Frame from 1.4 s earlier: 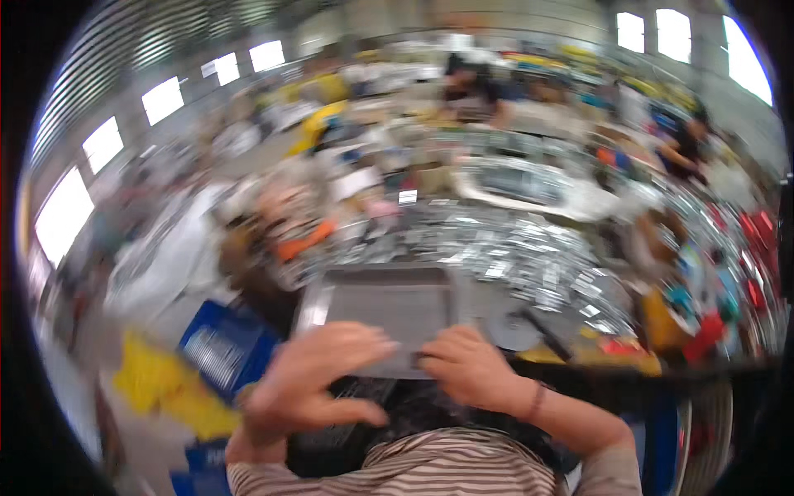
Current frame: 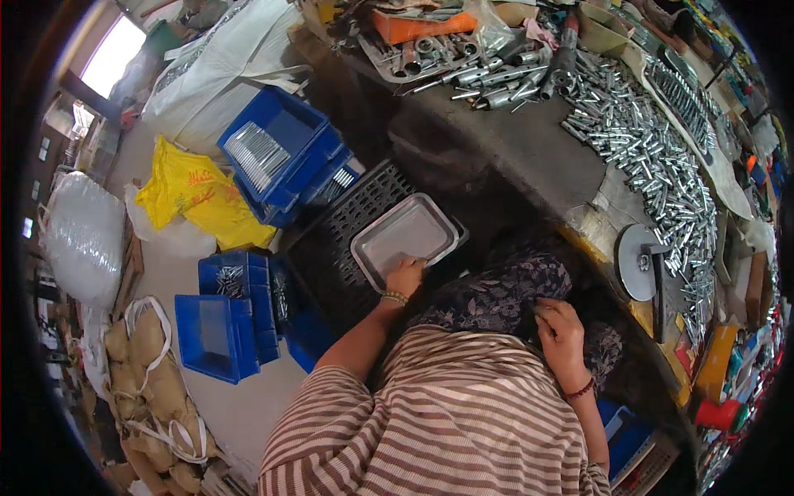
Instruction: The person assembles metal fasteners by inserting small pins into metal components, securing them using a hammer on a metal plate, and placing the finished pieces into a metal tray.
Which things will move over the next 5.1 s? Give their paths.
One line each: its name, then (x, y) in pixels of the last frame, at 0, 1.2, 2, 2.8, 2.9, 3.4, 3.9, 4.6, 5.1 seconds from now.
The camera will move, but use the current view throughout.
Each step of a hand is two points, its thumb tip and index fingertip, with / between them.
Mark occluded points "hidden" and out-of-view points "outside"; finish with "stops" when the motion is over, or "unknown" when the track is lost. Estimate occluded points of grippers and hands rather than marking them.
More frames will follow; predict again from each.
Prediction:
rectangular metal tray: (404, 242) (464, 250) stops
left hand: (425, 272)/(422, 267) (497, 204)/(500, 196) (588, 209)/(597, 170) (597, 229)/(601, 164) (593, 226)/(598, 160) (601, 217)/(611, 163) (651, 252)/(658, 245) (613, 196)/(618, 191) (631, 239)/(645, 225)
right hand: (539, 323)/(538, 313) (565, 320)/(573, 304) (658, 266)/(670, 239) (633, 211)/(641, 177) (625, 204)/(629, 173) (617, 280)/(631, 259) (591, 292)/(608, 278) (599, 289)/(613, 276) (630, 283)/(641, 270)

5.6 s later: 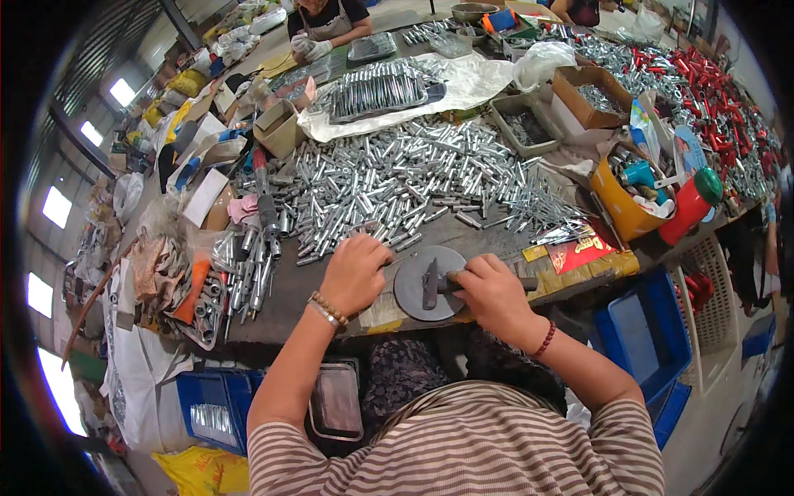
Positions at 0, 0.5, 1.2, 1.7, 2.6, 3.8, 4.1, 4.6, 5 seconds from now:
left hand: (381, 269)/(386, 260) (418, 237)/(419, 220) (357, 276)/(367, 268) (467, 234)/(469, 215) (473, 209)/(475, 166) (386, 241)/(381, 228) (358, 246)/(348, 236) (411, 221)/(404, 189) (495, 210)/(489, 185)
right hand: (463, 295)/(458, 277) (451, 296)/(451, 280) (453, 295)/(452, 278) (449, 297)/(452, 282) (448, 297)/(450, 283) (448, 296)/(450, 280) (448, 295)/(451, 278) (511, 219)/(518, 204) (523, 223)/(529, 210)

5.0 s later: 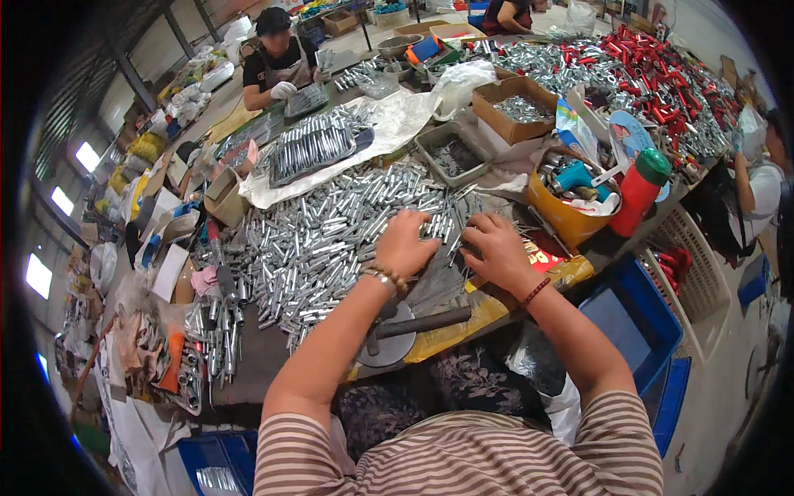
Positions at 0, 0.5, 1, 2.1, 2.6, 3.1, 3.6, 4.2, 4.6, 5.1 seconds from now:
left hand: (436, 244)/(427, 221) (435, 239)/(430, 221) (397, 251)/(395, 244) (461, 220)/(453, 220) (422, 253)/(422, 242) (372, 276)/(374, 269) (310, 300)/(312, 294) (371, 297)/(378, 282) (358, 299)/(357, 292) (306, 334)/(302, 329)
right hand: (465, 252)/(468, 238) (465, 252)/(468, 238) (463, 251)/(468, 239) (463, 252)/(468, 239) (464, 254)/(471, 242) (466, 251)/(471, 239) (468, 250)/(472, 239) (404, 283)/(394, 267) (368, 284)/(362, 263) (349, 297)/(349, 281)

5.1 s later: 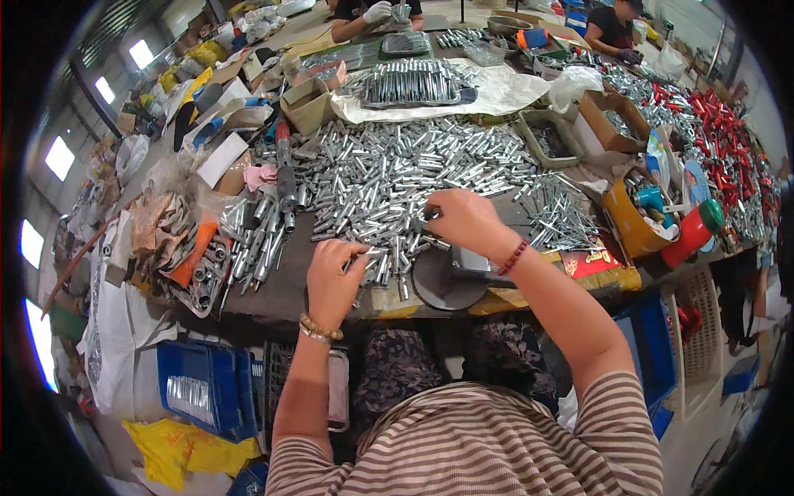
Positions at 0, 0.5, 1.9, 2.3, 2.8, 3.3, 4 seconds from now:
silver cylindrical socket: (351, 260) (354, 270) (323, 305) (374, 284) (398, 273) stops
left hand: (364, 259)/(362, 252) (363, 266)/(359, 256) (344, 302)/(332, 302) (396, 277)/(382, 276) (414, 274)/(401, 268) stops
right hand: (422, 234)/(424, 218) (401, 235)/(403, 224) (524, 227)/(530, 207) (551, 245)/(557, 229) (542, 253)/(546, 227) (496, 212)/(490, 207) (512, 245)/(517, 236)

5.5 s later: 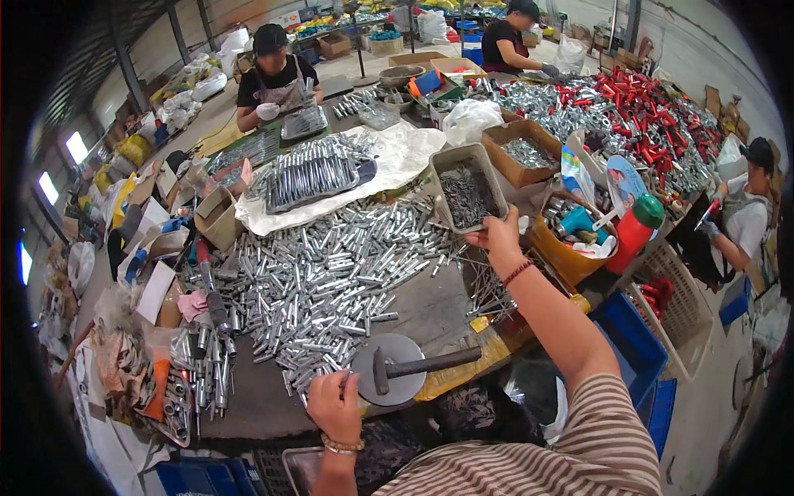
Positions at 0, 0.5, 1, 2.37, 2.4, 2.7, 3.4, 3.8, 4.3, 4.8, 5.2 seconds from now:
handful of small black pins: hidden hidden hidden (445, 229) (440, 245) (435, 316) (447, 321) stops
silver cylindrical socket: (344, 384) (346, 383) (346, 386) (344, 385) (344, 385) (346, 382) (342, 380) (338, 385) (383, 394) (380, 386) (387, 389)
thin silver rod: hidden hidden hidden hidden hidden hidden hidden (525, 309) (462, 360) (412, 375) (410, 380)
left hand: (352, 377)/(344, 376) (357, 376)/(348, 375) (358, 378)/(349, 377) (355, 379)/(347, 377) (355, 378)/(347, 376) (356, 373)/(348, 373) (355, 371)/(347, 371) (351, 374)/(345, 373) (392, 395)/(384, 386) (387, 391)/(380, 380) (388, 394)/(385, 386)
right hand: (481, 218)/(494, 202) (483, 209)/(491, 203) (459, 201)/(465, 194) (429, 229)/(445, 236) (428, 241)/(443, 249) (421, 310)/(436, 310) (478, 280)/(473, 273) (536, 319)/(535, 313) (476, 363)/(477, 356) (428, 374)/(425, 371) (426, 378)/(423, 376)

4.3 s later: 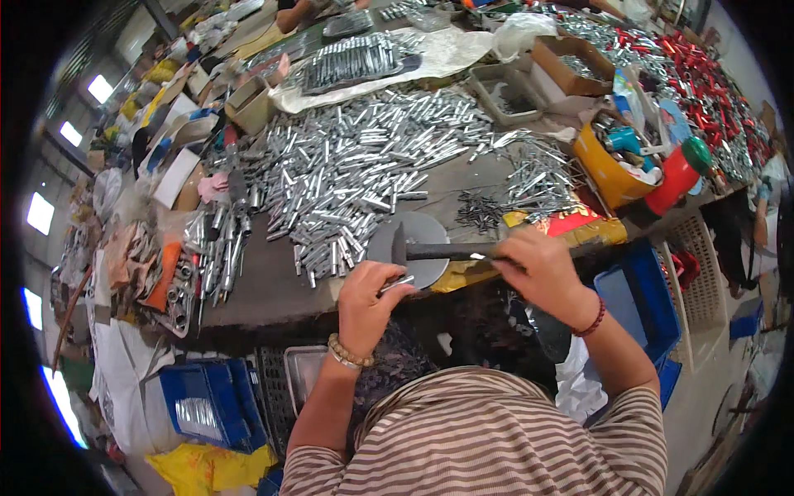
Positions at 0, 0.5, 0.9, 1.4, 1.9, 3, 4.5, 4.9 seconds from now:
thin silver rod: (488, 257) (432, 265) (428, 271) (423, 274) (421, 272) (435, 272) (415, 273) (417, 275)
right hand: (502, 264)/(505, 255) (449, 267)/(446, 262) (446, 272)/(443, 268) (439, 277)/(440, 268) (438, 280)/(433, 275) (489, 232)/(489, 222) (420, 261)/(407, 251) (421, 271)/(416, 249)

